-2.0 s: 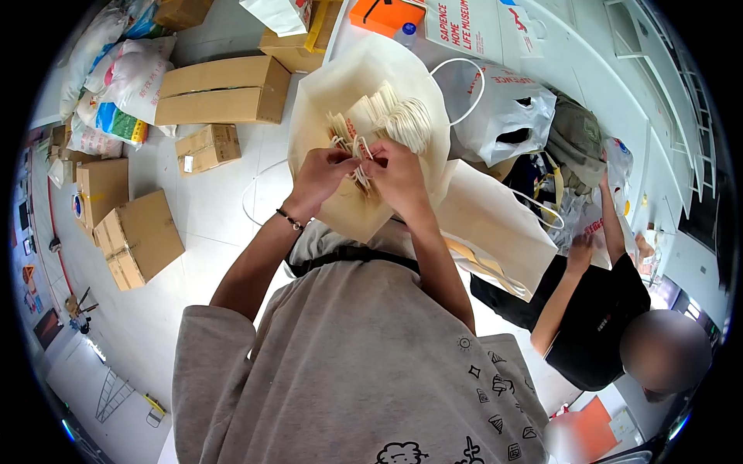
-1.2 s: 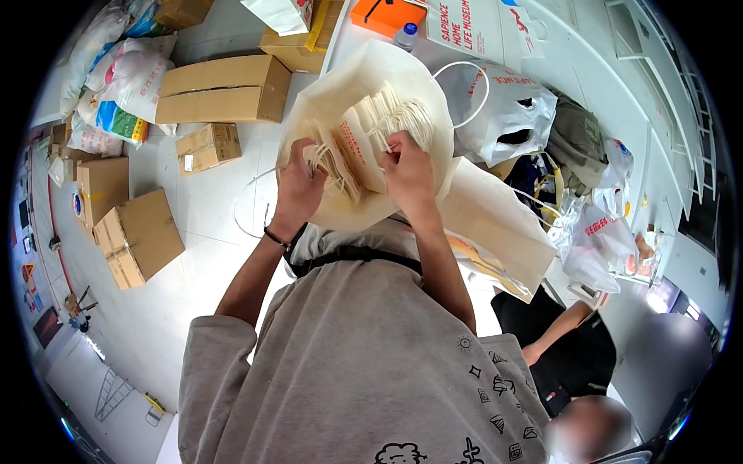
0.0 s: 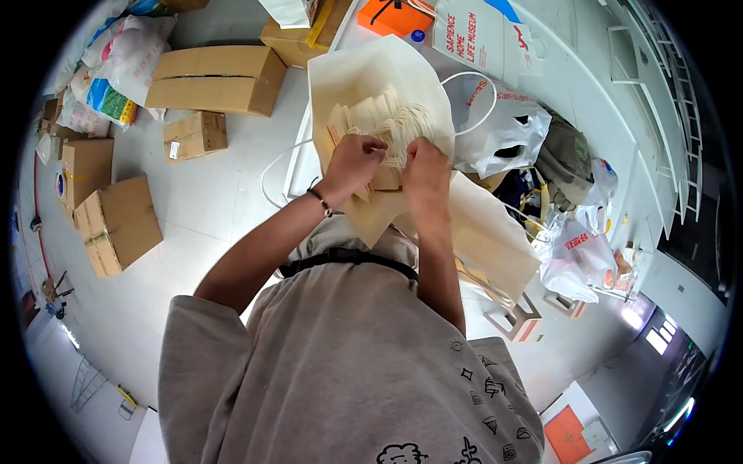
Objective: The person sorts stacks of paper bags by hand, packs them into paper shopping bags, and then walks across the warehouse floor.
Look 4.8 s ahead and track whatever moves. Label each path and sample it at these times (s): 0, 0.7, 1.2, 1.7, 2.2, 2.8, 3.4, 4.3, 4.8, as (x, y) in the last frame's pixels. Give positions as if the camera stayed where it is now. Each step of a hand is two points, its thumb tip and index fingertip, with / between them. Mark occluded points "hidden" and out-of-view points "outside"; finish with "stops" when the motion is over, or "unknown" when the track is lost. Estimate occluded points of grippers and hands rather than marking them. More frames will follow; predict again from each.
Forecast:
stack of folded cream paper bags: (378, 133) (383, 138) (372, 146) (370, 141) (380, 130) (384, 131) (377, 143) (367, 143) (360, 144)
left hand: (382, 154)/(383, 153) (370, 161)/(365, 163) (326, 173)/(318, 172) (336, 170)/(344, 162) (398, 142)/(392, 144) (395, 140)/(391, 143) (358, 156)/(357, 159) (337, 169)/(339, 172) (321, 163)/(323, 174)
right hand: (414, 153)/(414, 152) (408, 166)/(397, 160) (398, 174)/(397, 165) (397, 156)/(404, 148) (410, 150)/(411, 150) (403, 151)/(410, 151) (402, 152)/(410, 151) (339, 179)/(346, 172) (366, 164)/(370, 167)

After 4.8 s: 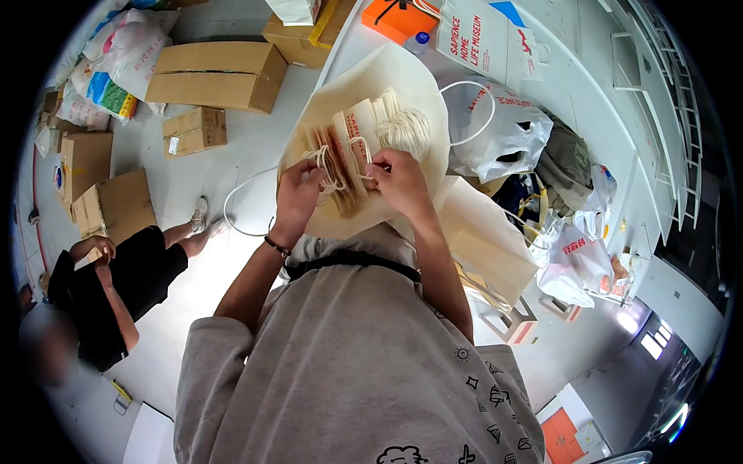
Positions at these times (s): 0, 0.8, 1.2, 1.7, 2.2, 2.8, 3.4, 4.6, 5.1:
stack of folded cream paper bags: (363, 146) (373, 140) (375, 142) (380, 134) (369, 135) (367, 133) (368, 138) stops
left hand: (323, 165)/(325, 176) (333, 165)/(330, 143) (323, 178)/(331, 149) (399, 135)/(400, 143) (385, 143)/(386, 148) (375, 145)/(378, 150) (349, 138)/(353, 142) (364, 150)/(361, 153) (361, 150)/(354, 157)
right hand: (368, 167)/(373, 169) (345, 185)/(348, 178) (321, 211)/(321, 196) (312, 212)/(310, 197) (387, 183)/(391, 177) (381, 157)/(390, 151) (396, 152)/(401, 152) (368, 167)/(370, 161) (406, 153)/(408, 151)

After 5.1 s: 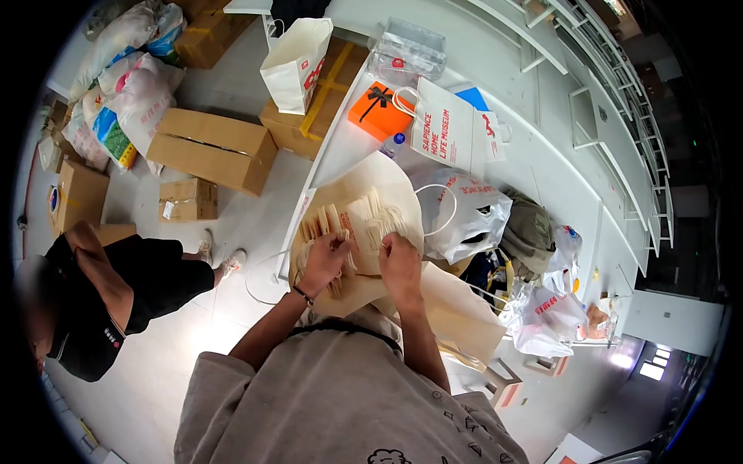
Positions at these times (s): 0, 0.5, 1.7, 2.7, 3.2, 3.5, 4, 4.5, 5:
left hand: (350, 243)/(344, 248) (349, 246)/(342, 250) (341, 249)/(338, 230) (343, 250)/(344, 233) stops
right hand: (386, 245)/(387, 243) (381, 248)/(385, 248) (380, 250)/(385, 249) (372, 267)/(373, 268) stops

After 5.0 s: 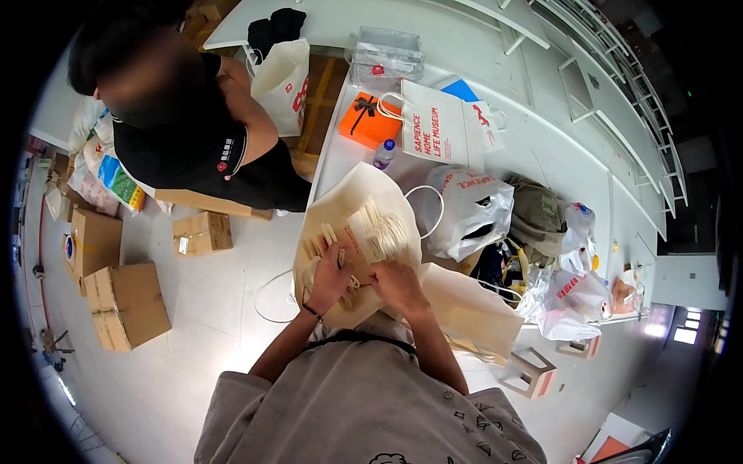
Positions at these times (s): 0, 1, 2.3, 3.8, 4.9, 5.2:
stack of folded cream paper bags: (358, 241) (357, 241) (359, 240) (357, 247) (379, 245) (364, 240)
right hand: (373, 278)/(374, 277) (374, 278)/(374, 279) (375, 278)/(376, 279) (372, 281)/(376, 281) (356, 267)/(364, 252) (370, 264)/(372, 261)

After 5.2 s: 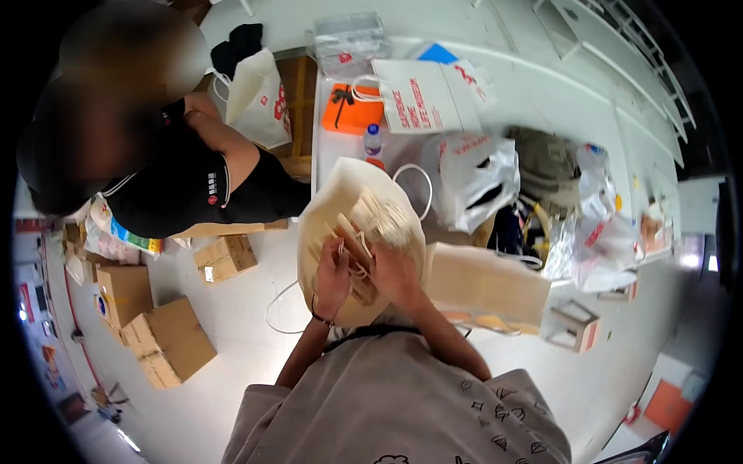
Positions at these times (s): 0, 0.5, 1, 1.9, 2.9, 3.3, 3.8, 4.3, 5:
stack of folded cream paper bags: (363, 234) (356, 240) (353, 235) (356, 239) (355, 240) (360, 239) (382, 233) (369, 232) (370, 227)
left hand: (345, 252)/(343, 241) (343, 255)/(340, 241) (340, 254)/(338, 241) (323, 257)/(329, 244) (326, 264)/(324, 243) (330, 269)/(320, 250) (340, 261)/(341, 247) (334, 274)/(333, 264) (321, 243)/(324, 224)
right hand: (374, 257)/(377, 253) (359, 263)/(364, 256) (358, 265)/(361, 256) (360, 264)/(359, 251) (353, 266)/(352, 252) (364, 262)/(361, 243) (358, 274)/(362, 260) (369, 267)/(370, 244) (370, 265)/(373, 245)

